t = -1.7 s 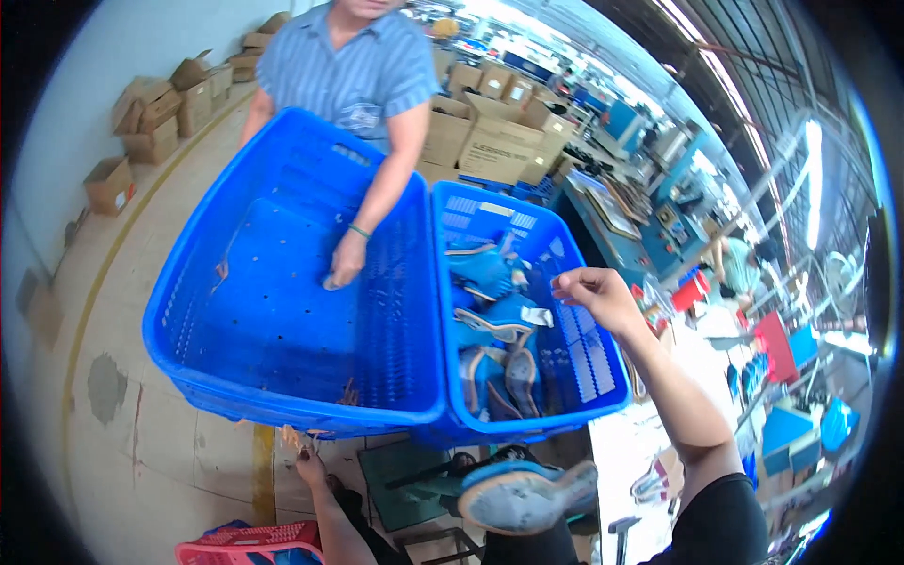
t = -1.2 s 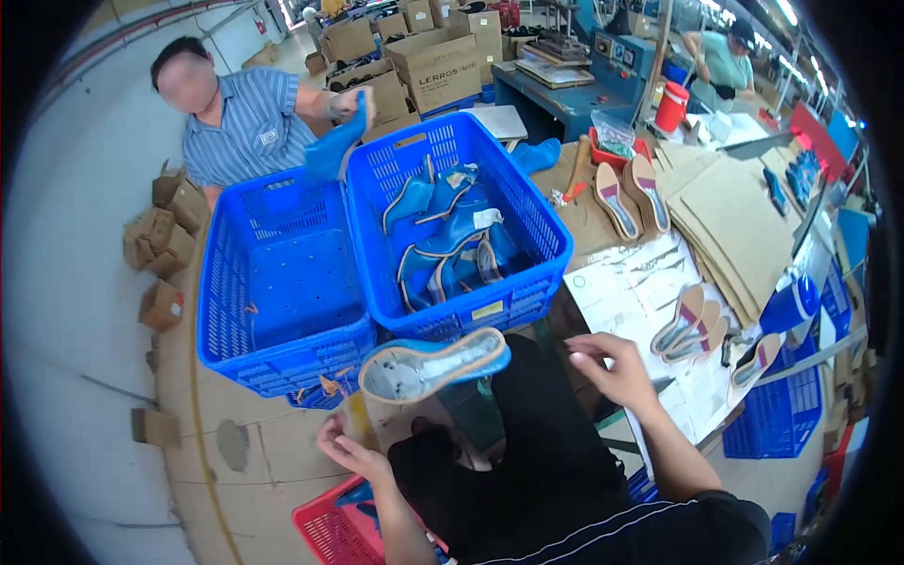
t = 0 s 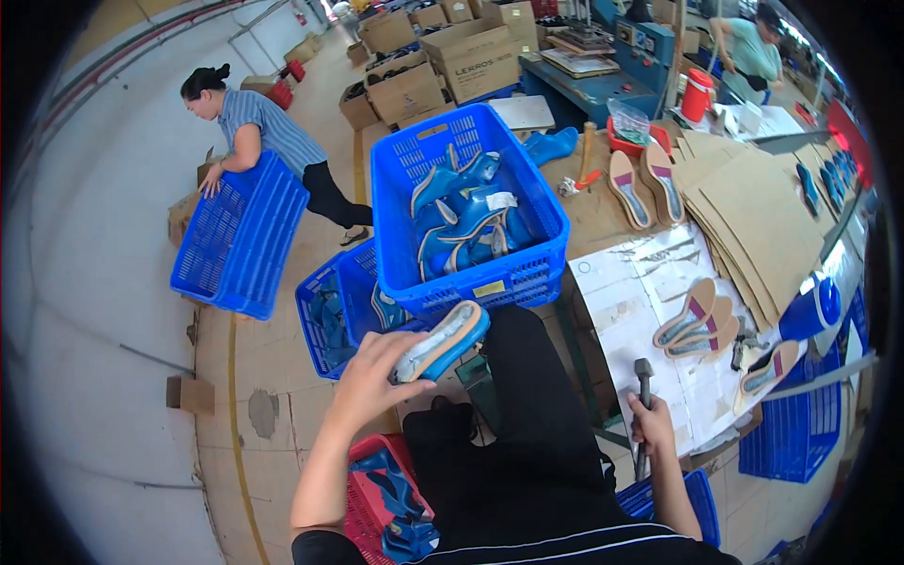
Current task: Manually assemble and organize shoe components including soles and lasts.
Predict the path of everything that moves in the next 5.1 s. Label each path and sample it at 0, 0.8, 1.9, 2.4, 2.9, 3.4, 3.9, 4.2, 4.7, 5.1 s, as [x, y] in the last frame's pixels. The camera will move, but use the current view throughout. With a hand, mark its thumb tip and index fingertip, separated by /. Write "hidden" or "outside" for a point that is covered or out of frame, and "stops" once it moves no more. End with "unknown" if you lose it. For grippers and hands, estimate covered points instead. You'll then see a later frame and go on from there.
metal hammer: [644, 400] [503, 299] [502, 301] [502, 302] [503, 303] [515, 301] [560, 342] [518, 341] [473, 324] [485, 306]
left hand: [430, 385]/[421, 334] [449, 398]/[445, 362] [417, 390]/[423, 350] [414, 394]/[419, 352] [412, 394]/[417, 351] [407, 391]/[421, 347] [410, 394]/[416, 354] stops
right hand: [629, 397]/[632, 405] [488, 310]/[495, 312] [496, 321]/[480, 312] [497, 317]/[479, 315] [500, 312]/[483, 316] [522, 304]/[508, 308] [560, 348]/[563, 343] [526, 339]/[535, 339] [484, 320]/[504, 316] [487, 304]/[494, 300]

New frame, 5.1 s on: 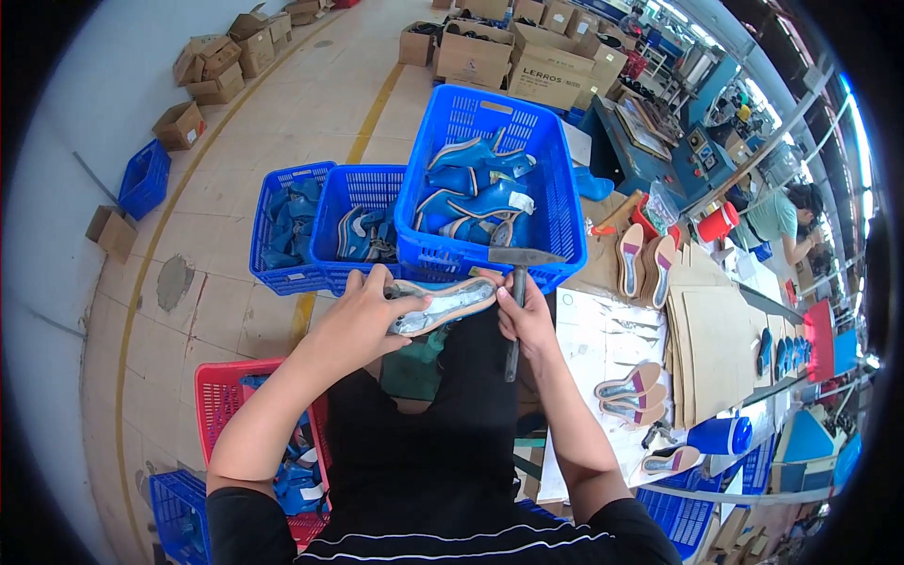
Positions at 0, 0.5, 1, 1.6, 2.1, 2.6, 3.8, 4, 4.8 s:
metal hammer: [518, 292] [518, 292] [514, 292] [541, 309] [527, 327] [513, 373] [518, 372] [551, 370] [574, 394]
blue shoe last with insole: [444, 304] [443, 303] [442, 303] [450, 306] [438, 302] [439, 309] [508, 217] hidden hidden
left hand: [401, 340]/[425, 302] [401, 339]/[428, 302] [406, 340]/[431, 305] [400, 344]/[431, 305] [392, 340]/[422, 305] [393, 338]/[425, 305] [509, 239]/[494, 233] [481, 254]/[465, 245] [277, 409]/[265, 411]
right hand: [500, 289]/[508, 288] [505, 286]/[506, 288] [513, 282]/[506, 286] [528, 305]/[542, 301] [516, 322]/[527, 324] [491, 358]/[497, 371] [504, 359]/[495, 374] [536, 357]/[531, 367] [614, 393]/[618, 363]

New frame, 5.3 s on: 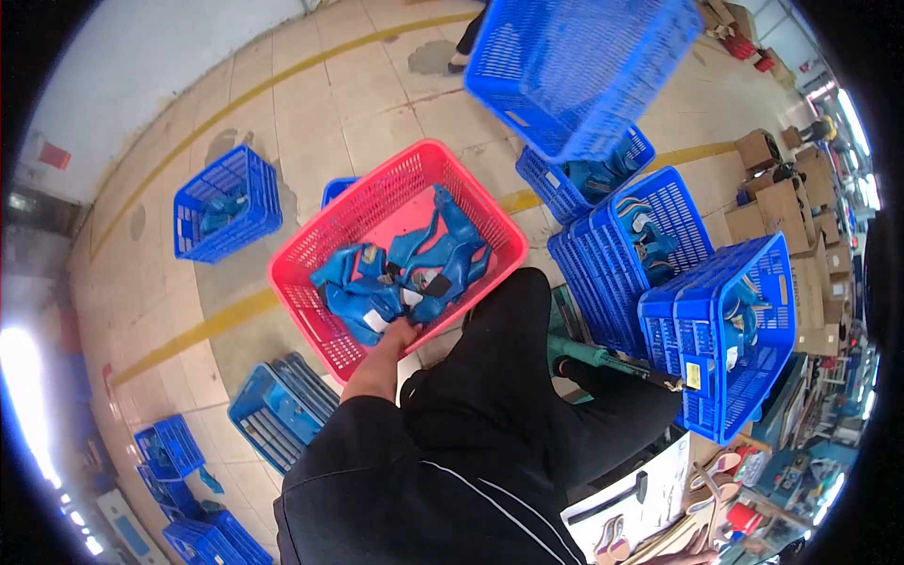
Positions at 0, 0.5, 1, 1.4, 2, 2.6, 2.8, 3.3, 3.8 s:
blue shoe last: hidden hidden hidden hidden hidden hidden hidden [409, 272] [673, 362]
tan insole with purple patch: hidden [684, 439] [677, 430] [669, 427] [667, 423] [664, 422] [655, 422] [701, 432] [691, 519]
left hand: [424, 325]/[411, 316] [402, 304]/[383, 278] [416, 294]/[412, 287] [407, 286]/[388, 271] [408, 299]/[392, 276] [384, 325]/[369, 329] [378, 326]/[373, 328] [372, 310]/[374, 270] [631, 336]/[675, 335]
right hand: [709, 547]/[711, 551] [678, 485]/[680, 464] [670, 484]/[673, 458] [665, 469]/[667, 445] [660, 463]/[666, 440] [674, 459]/[678, 433] [672, 475]/[679, 441] [642, 478]/[672, 453] [642, 528]/[664, 516]

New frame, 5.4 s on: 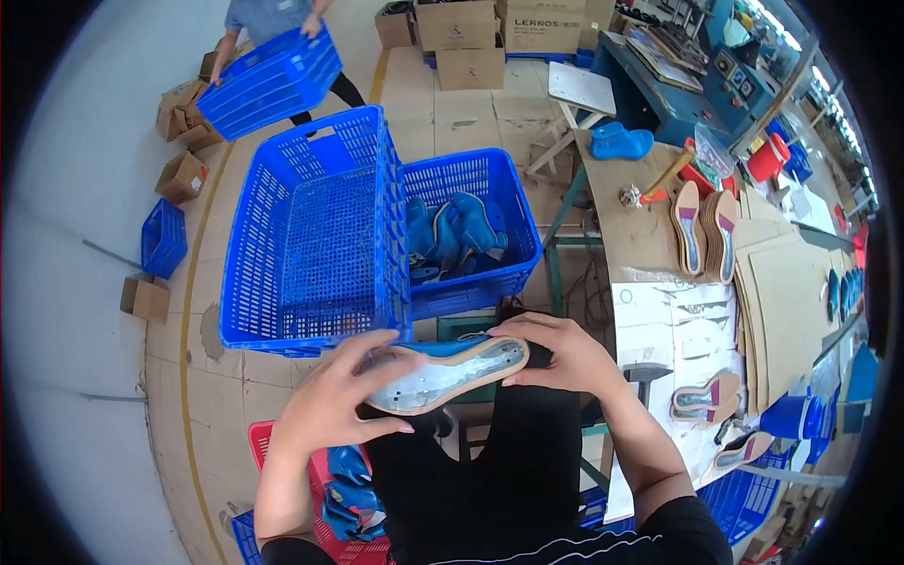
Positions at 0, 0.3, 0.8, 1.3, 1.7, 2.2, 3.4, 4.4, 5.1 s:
metal hammer: [643, 393] [643, 393] [643, 393] [643, 393] [643, 393] [640, 404] [571, 374] [577, 343] [575, 410]
blue shoe last: [441, 352] [448, 351] [447, 352] [446, 353] [446, 354] [448, 356] [450, 353] [442, 357] [506, 424]
tan insole with purple patch: [446, 376] [454, 375] [452, 376] [450, 375] [451, 375] [452, 377] [458, 378] [445, 374] [452, 328]
left hand: [408, 424]/[410, 354] [409, 424]/[426, 381] [409, 426]/[430, 380] [409, 424]/[427, 382] [414, 421]/[430, 382] [413, 429]/[433, 387] [413, 424]/[437, 385] [402, 403]/[422, 378] [481, 356]/[422, 388]
right hand: [509, 385]/[495, 329] [514, 384]/[500, 331] [514, 384]/[497, 334] [524, 380]/[500, 332] [528, 377]/[510, 335] [639, 410]/[654, 400] [574, 398]/[591, 396] [541, 365]/[557, 359] [564, 425]/[564, 445]

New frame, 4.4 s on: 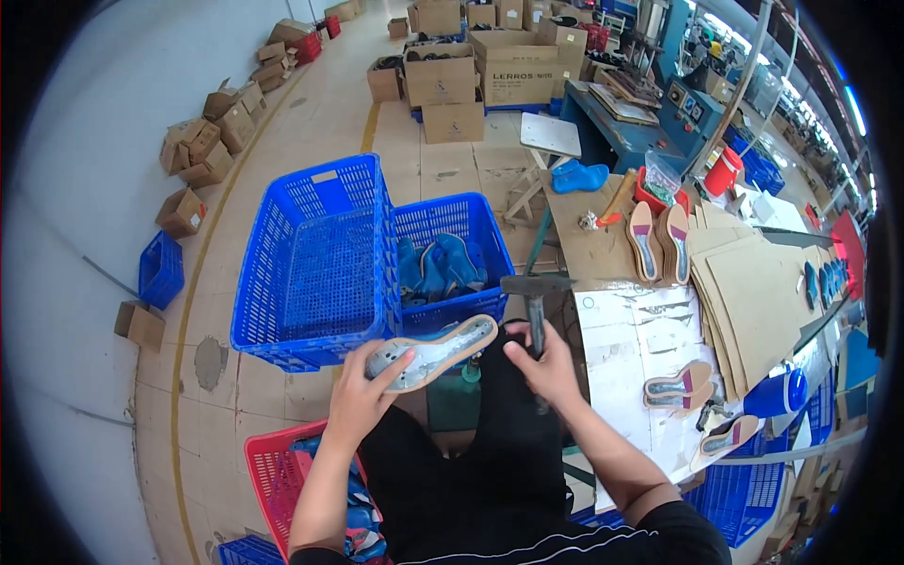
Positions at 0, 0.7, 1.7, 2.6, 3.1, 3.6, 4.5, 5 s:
metal hammer: [537, 328] [541, 380] [619, 430] stops
blue shoe last: [428, 340] [481, 376] [665, 450] hidden hidden hidden hidden [668, 434]
tan insole with purple patch: [431, 355] [434, 298] hidden hidden hidden hidden hidden hidden
left hand: [396, 385]/[413, 354] [453, 304]/[413, 333] [675, 400]/[645, 402] [376, 533]/[376, 542] [361, 506]/[364, 523] [361, 500]/[359, 497] [352, 481]/[331, 473] [317, 468]/[321, 454]
right hand: [508, 344]/[522, 342] [531, 388]/[535, 410] [619, 495]/[650, 447] [556, 356]/[551, 339] [481, 284]/[485, 294] [485, 281]/[494, 294] [480, 323]/[484, 327] [464, 342]/[473, 342]

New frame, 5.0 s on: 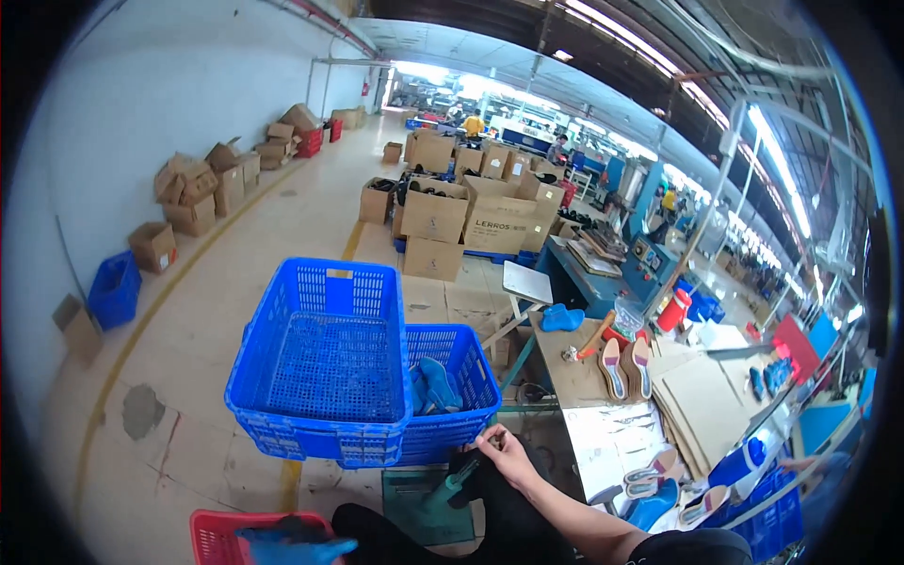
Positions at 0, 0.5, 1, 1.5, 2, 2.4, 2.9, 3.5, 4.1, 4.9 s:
blue shoe last: [297, 547] [456, 422] [458, 414] [444, 435] [458, 433] [469, 416] [478, 416] stops
tan insole with purple patch: [650, 470] [650, 470] [650, 470] [650, 467] [502, 391] [470, 429] [482, 429] stops
left hand: [299, 557]/[303, 543] [484, 435]/[463, 414] [488, 426]/[463, 410] [474, 448]/[453, 433] [381, 422]/[402, 402] [422, 435]/[395, 407] [447, 463]/[464, 424] [442, 467]/[469, 427] stops
right hand: [483, 438]/[489, 440] [529, 430]/[514, 417] [617, 474]/[622, 463] [637, 484]/[630, 468] [553, 417]/[548, 392] [514, 444]/[507, 411] [523, 437]/[513, 412] [526, 425]/[524, 420] [542, 442]/[543, 428] [528, 438]/[511, 416]

